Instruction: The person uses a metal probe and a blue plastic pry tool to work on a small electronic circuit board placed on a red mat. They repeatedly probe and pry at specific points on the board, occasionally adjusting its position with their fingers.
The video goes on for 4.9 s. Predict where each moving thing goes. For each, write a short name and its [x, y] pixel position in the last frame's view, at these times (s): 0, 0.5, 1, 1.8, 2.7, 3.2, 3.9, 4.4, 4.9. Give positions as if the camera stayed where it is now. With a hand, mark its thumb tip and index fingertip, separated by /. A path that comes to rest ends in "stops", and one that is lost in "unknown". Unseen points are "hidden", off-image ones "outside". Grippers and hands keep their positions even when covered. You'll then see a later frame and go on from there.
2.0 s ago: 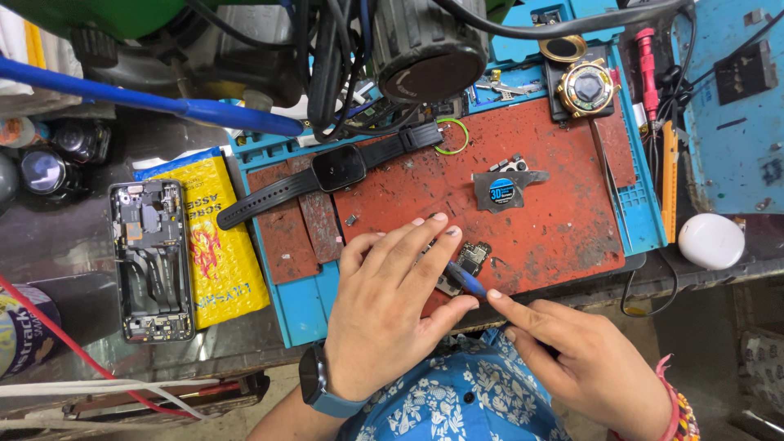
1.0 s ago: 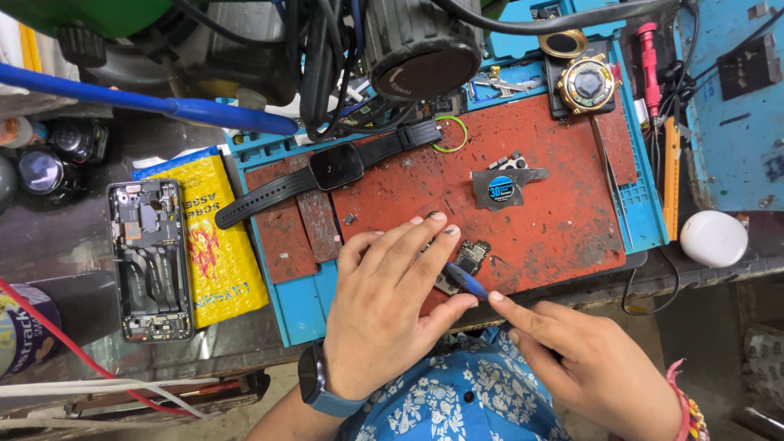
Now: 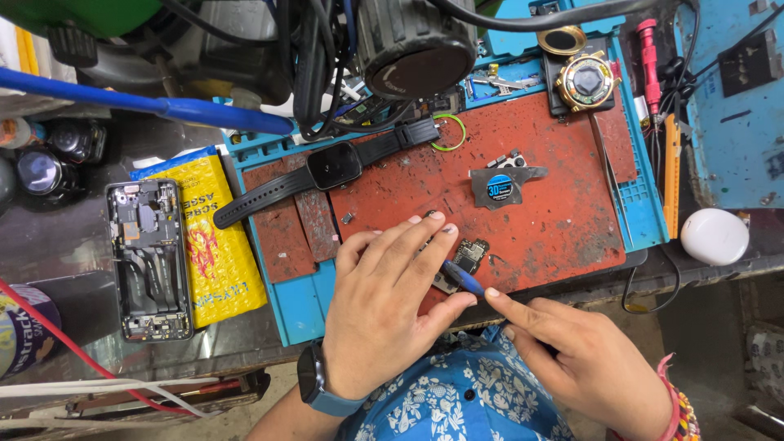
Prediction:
blue plastic pry tool: [470, 284] [471, 283] [471, 284] [473, 284] [477, 288] [470, 284] [489, 289] [477, 282] [496, 289]
right hand: [516, 340]/[488, 288] [514, 339]/[488, 287] [514, 340]/[488, 287] [515, 340]/[489, 289] [524, 344]/[497, 294] [521, 342]/[487, 286] [535, 340]/[502, 289] [529, 338]/[502, 293] [543, 343]/[513, 293]

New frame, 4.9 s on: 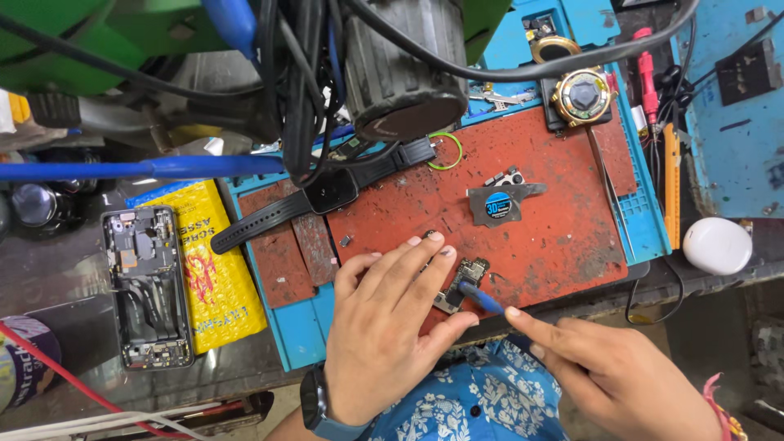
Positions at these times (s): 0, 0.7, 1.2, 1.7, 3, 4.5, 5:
blue plastic pry tool: [491, 305] [486, 296] [491, 303] [478, 301] [467, 294] [515, 289] [533, 260]
small phone circuit board: [454, 277] [454, 279] [453, 283] [450, 281] [449, 278] [445, 285] [437, 282]
left hand: [471, 326]/[447, 250] [470, 328]/[447, 251] [469, 329]/[445, 253] [468, 328]/[444, 252] [466, 325]/[442, 250] [452, 323]/[453, 261] [414, 310]/[430, 253]
right hand: [540, 360]/[509, 309] [532, 353]/[503, 299] [540, 364]/[512, 310] [527, 360]/[499, 308] [518, 355]/[487, 299] [542, 352]/[531, 292] [539, 323]/[547, 261]

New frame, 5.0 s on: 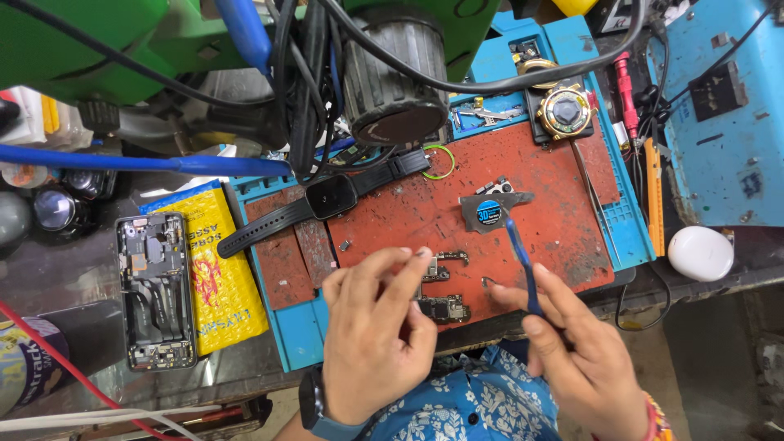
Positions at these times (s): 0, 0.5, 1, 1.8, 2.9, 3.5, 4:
blue plastic pry tool: [526, 263] [502, 302] [459, 304] [461, 284] [506, 310] [483, 300] [525, 284]
small phone circuit board: [432, 282] [433, 284] [434, 301] [437, 295] [431, 287] stops
left hand: [411, 310]/[425, 254] [413, 315]/[428, 263] [451, 335]/[440, 264] [446, 329]/[447, 266] stops
right hand: [532, 324]/[538, 264] [509, 359]/[507, 303] [499, 367]/[477, 307] [497, 349]/[480, 289] [553, 371]/[530, 312] [524, 362]/[502, 305] [537, 340]/[536, 287]

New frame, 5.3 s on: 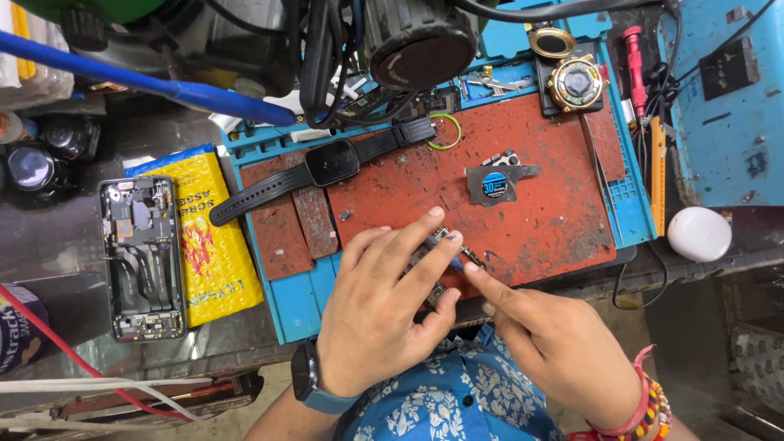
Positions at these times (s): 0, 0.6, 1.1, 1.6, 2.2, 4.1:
blue plastic pry tool: [457, 265] [468, 278] [453, 262] [459, 274] [452, 269] [455, 266]
right hand: [499, 322]/[475, 265] [510, 335]/[484, 274] [491, 321]/[467, 262] [499, 334]/[474, 273] [489, 328]/[466, 266] [486, 320]/[471, 266]

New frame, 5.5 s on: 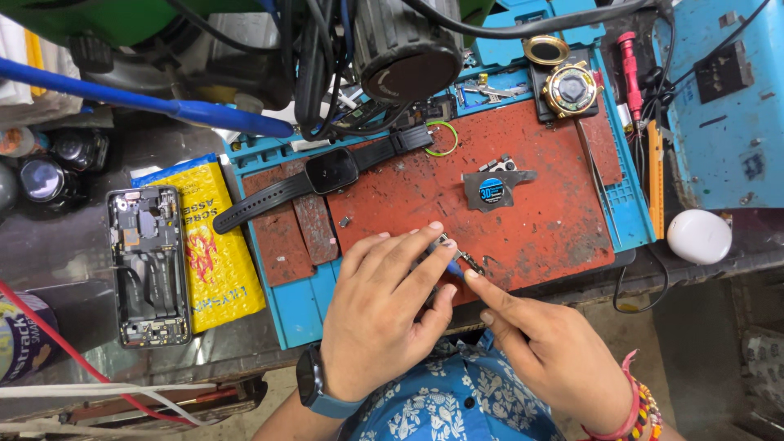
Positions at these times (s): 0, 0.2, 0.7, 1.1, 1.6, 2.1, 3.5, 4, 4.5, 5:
blue plastic pry tool: [456, 269] [457, 270] [453, 266] [449, 269] [503, 266] [502, 284] [507, 273] [507, 265] [509, 271] [491, 281]
small phone circuit board: [439, 260] [440, 259] [439, 258] [437, 258] [433, 260] [433, 260] [433, 260] [439, 259] [451, 276] [453, 268]
left hand: [448, 291]/[449, 245] [448, 292]/[449, 245] [447, 298]/[452, 245] [447, 296]/[449, 238] [479, 356]/[496, 327] [567, 421]/[592, 387] outside/[586, 425] [473, 319]/[446, 259] [443, 315]/[472, 265] [482, 312]/[429, 224]
right hand: [491, 326]/[472, 272] [492, 326]/[474, 272] [497, 328]/[471, 269] [496, 331]/[464, 270] [538, 328]/[521, 267] [532, 340]/[518, 281] [533, 329]/[523, 274] [532, 323]/[525, 269] [534, 331]/[526, 275] [528, 340]/[508, 283]

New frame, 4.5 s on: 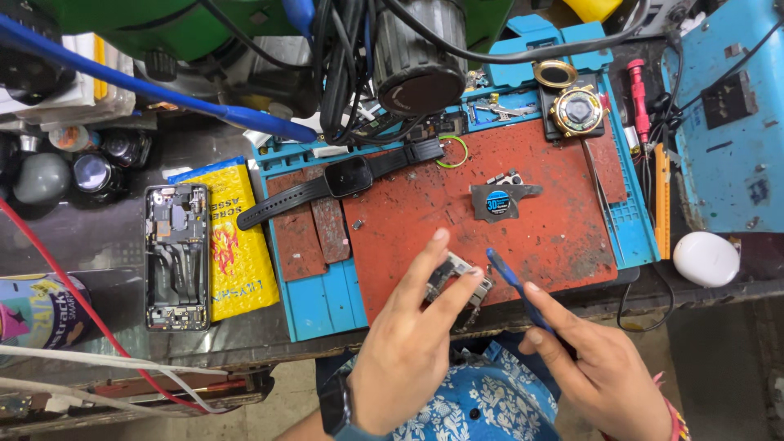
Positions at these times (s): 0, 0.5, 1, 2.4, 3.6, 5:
blue plastic pry tool: [514, 281] [495, 289] [490, 269] [486, 285] [487, 283] [486, 273]
left hand: [444, 318]/[475, 270] [483, 317]/[435, 228] [482, 312]/[443, 229] [481, 310]/[449, 232] [481, 312]/[454, 235] [482, 310]/[461, 240]
right hand: [536, 342]/[531, 285] [529, 350]/[512, 292] [524, 335]/[507, 271] [529, 348]/[502, 285] [526, 344]/[499, 281] [522, 338]/[501, 274]

